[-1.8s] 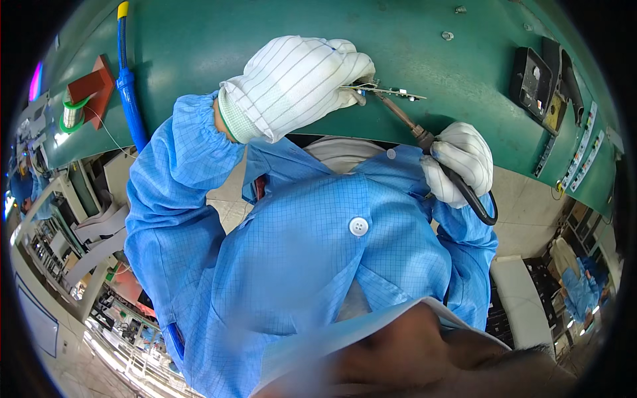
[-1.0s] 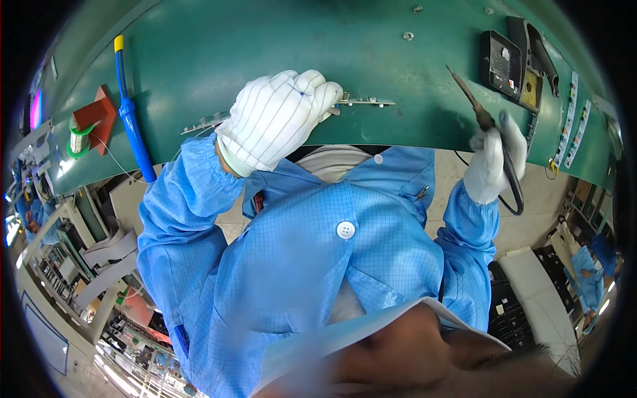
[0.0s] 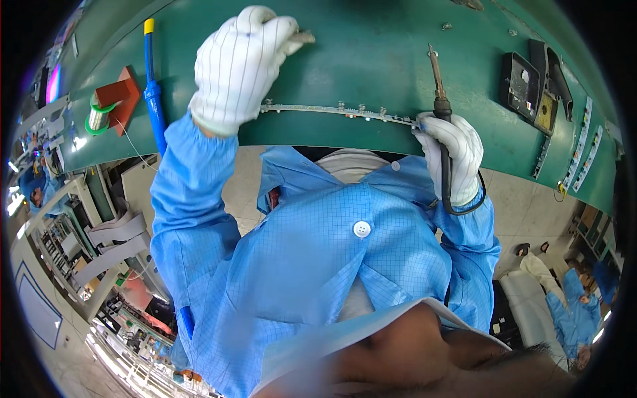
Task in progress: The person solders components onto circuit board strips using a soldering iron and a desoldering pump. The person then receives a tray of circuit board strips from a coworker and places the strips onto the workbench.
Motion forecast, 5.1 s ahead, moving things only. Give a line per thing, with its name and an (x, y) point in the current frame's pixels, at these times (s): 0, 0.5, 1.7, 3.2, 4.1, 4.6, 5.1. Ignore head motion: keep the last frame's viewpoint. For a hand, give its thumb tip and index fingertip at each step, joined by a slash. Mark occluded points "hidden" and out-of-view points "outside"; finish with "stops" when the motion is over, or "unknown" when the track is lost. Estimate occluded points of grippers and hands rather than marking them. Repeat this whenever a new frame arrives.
soldering iron: (443, 112) (450, 122) (465, 137) (484, 137) (571, 122) (562, 89) (562, 89)
metal tweezers: (304, 37) (272, 22) (267, 24) stops
white circuit board strip: (318, 109) (318, 110) (323, 94) (321, 100) (328, 98) outside outside
thin solder wire: (137, 152) (137, 152) (251, 138) (251, 141) (147, 173) hidden hidden
left hand: (298, 44)/(290, 26) (255, 31)/(241, 6) (364, 121)/(361, 119) (360, 130)/(359, 129) (282, 101)/(269, 101) outside/(130, 4) outside
right hand: (421, 132)/(423, 122) (423, 138)/(430, 131) (457, 142)/(472, 129) (486, 144)/(492, 130) (579, 134)/(574, 127) (563, 193)/(572, 180) (554, 191)/(555, 185)

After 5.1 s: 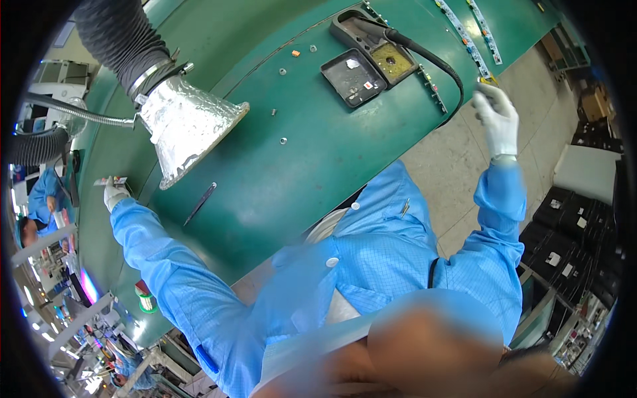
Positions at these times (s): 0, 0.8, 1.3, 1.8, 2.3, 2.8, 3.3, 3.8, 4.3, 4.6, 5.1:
white circuit board strip: (111, 182) (110, 196) (110, 196) hidden hidden hidden hidden hidden hidden hidden hidden
white circuit board strip: (423, 76) (396, 115) (270, 203) (270, 203) (282, 210) (280, 219) (280, 224) (281, 217) (292, 218) (289, 215) (339, 205)
thin solder wire: hidden (123, 207) (230, 259) (230, 224) (235, 223) (234, 227) (234, 230) (229, 226) (237, 224) (227, 231) (242, 284)
small orange connector: (296, 54) (296, 54) (296, 54) (285, 100) (276, 157) (268, 218) (264, 227) (268, 221) (276, 226) (270, 225) (314, 231)
left hand: (120, 186)/(114, 186) (79, 217)/(79, 208) (228, 265)/(227, 266) (240, 232)/(218, 227) (243, 234)/(226, 224) (252, 243)/(240, 244) (253, 248)/(243, 244) (258, 246)/(251, 243) (267, 249)/(259, 243) (251, 247)/(244, 245) (275, 278)/(239, 268)
right hand: (477, 93)/(475, 86) (455, 142)/(450, 128) (305, 48)/(310, 38) (307, 40)/(316, 29) (305, 163)/(294, 155) (282, 212)/(258, 212) (280, 219)/(254, 222) (295, 221)/(262, 214) (293, 223)/(271, 220) (298, 220)/(273, 216) (311, 237)/(302, 227)

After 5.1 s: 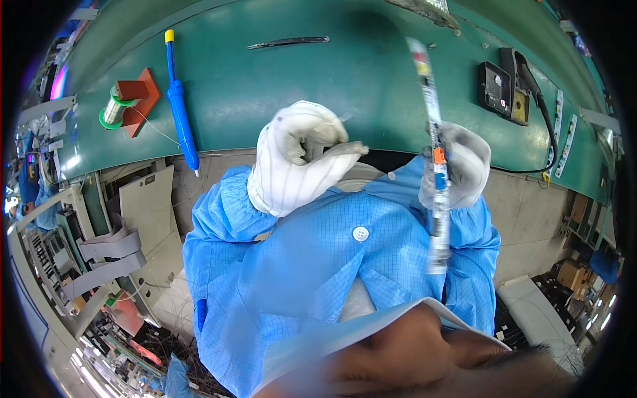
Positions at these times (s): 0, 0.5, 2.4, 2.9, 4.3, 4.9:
soldering iron: (527, 76) (527, 76) (527, 76) (559, 129) (440, 102) (434, 97)
white circuit board strip: (438, 154) (398, 137) (360, 119) (358, 119) (358, 122) (358, 125)
thin solder wire: (311, 144) (175, 131) (374, 86) stops
small orange connector: (439, 155) (407, 135) (383, 108) stops
left hand: (358, 167)/(336, 123) (375, 144)/(399, 123) (368, 117)/(372, 110) (369, 116)/(372, 110) (362, 111)/(365, 113) (364, 115)/(365, 111)
right hand: (408, 159)/(424, 143) (388, 138)/(396, 118) (524, 107)/(520, 95) (567, 133)/(562, 130) (444, 115)/(447, 102) (447, 112)/(441, 91)

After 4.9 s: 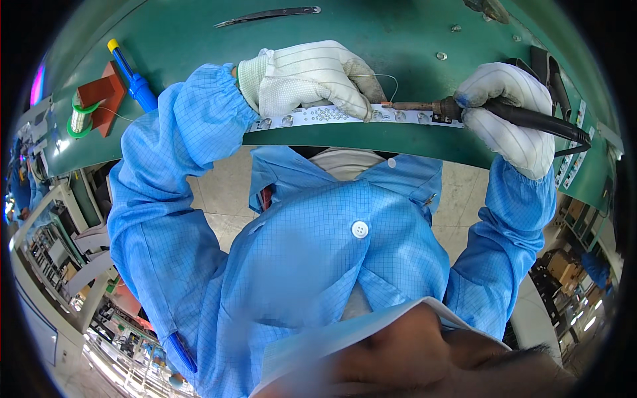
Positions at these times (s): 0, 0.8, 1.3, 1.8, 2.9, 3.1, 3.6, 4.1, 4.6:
soldering iron: (460, 108) (466, 107) (463, 105) (503, 113) (560, 99) stops
white circuit board strip: (356, 114) (356, 114) (357, 115) (358, 115) hidden hidden outside stops
white circuit board strip: (576, 134) (576, 134) (576, 134) (576, 134) (576, 134) (576, 134) (576, 134) (578, 130) (544, 147)
thin solder wire: (383, 76) (381, 75) (382, 76) (383, 76) hidden hidden hidden hidden (269, 83)
right hand: (473, 128)/(470, 100) (479, 123)/(477, 92) (481, 118)/(476, 91) (514, 122)/(511, 97) (550, 153)/(548, 135) (576, 239)/(583, 229) (561, 181)/(561, 180) (554, 162)/(553, 161) (547, 184)/(555, 182)

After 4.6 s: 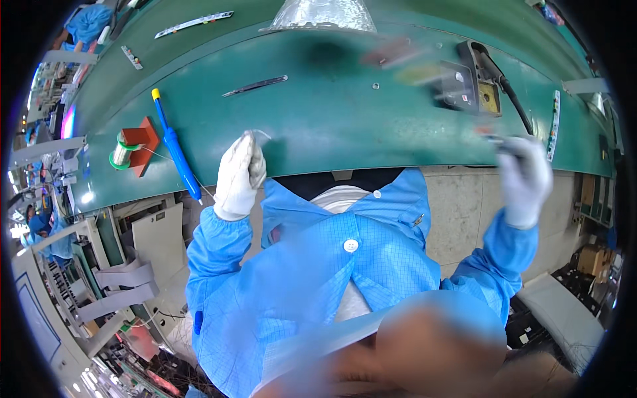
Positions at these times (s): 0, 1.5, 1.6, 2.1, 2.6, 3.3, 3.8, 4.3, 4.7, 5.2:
white circuit board strip: (463, 109) (314, 116) (314, 116) (319, 121) (325, 134) (330, 135) (326, 139) (332, 138) (338, 134) (337, 138)
thin solder wire: (259, 132) (316, 182) (324, 169) (263, 118) (197, 196) (207, 191) (291, 148) (210, 184) (219, 185) (292, 126)
left hand: (245, 135)/(255, 154) (325, 193)/(322, 172) (317, 185)/(314, 171) (262, 138)/(257, 124) (267, 149)/(263, 143) (287, 156)/(269, 141) (286, 159)/(282, 148) (301, 170)/(301, 151) (294, 154)/(302, 154) (294, 161)/(303, 154)
right hand: (502, 149)/(507, 141) (346, 158)/(351, 157) (353, 151)/(360, 148) (382, 86)/(384, 77) (390, 79)/(392, 71) (401, 85)/(400, 77) (373, 93)/(375, 83) (322, 148)/(319, 125) (301, 165)/(295, 138) (304, 161)/(294, 136)

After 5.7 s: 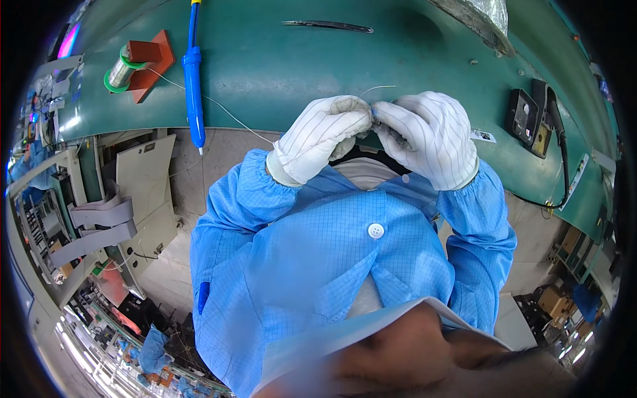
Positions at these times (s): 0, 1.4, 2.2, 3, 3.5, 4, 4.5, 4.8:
thin solder wire: (373, 89) (380, 111) (372, 100) (374, 104) (373, 105) (382, 109) (383, 107) (390, 99)
small metal spring: (473, 62) (473, 62) (473, 62) (474, 64) (477, 72) (455, 104) hidden hidden
left hand: (363, 132)/(369, 125) (374, 136)/(372, 111) (369, 123)/(363, 104) (371, 126)/(363, 109) (371, 125)/(364, 106) (378, 134)/(373, 115) (388, 119)/(386, 118) (382, 115)/(384, 117)
right hand: (384, 130)/(377, 111) (408, 128)/(407, 116) (485, 66)/(487, 58) (476, 68)/(478, 61) (479, 74)/(482, 67) (458, 112)/(459, 99) (394, 135)/(394, 113) (396, 126)/(391, 109)

